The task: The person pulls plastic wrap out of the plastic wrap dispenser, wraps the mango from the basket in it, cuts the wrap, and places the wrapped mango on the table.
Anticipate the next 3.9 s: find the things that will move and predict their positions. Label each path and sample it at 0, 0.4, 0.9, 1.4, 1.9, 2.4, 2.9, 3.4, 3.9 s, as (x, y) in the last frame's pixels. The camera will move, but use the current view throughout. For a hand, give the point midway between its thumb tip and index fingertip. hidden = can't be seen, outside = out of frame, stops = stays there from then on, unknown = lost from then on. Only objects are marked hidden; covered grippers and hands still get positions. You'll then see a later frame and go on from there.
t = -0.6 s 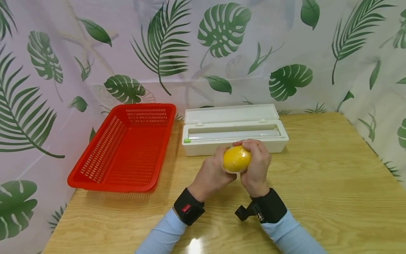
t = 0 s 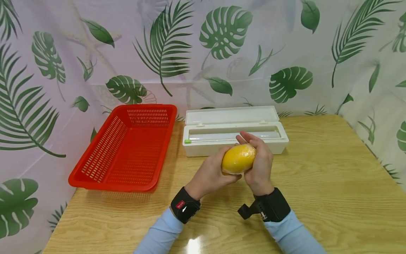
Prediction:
yellow mango in plastic wrap: (239, 159) (233, 159) (229, 158) (227, 159) (228, 162) (227, 164) (228, 166) (232, 173) (232, 174)
left hand: (242, 159) (234, 157) (229, 155) (230, 157) (233, 161) (231, 164) (232, 164) (233, 169) (230, 170)
right hand: (250, 135) (242, 139) (237, 142) (230, 147) (233, 161) (233, 163) (233, 164) (238, 171) (239, 172)

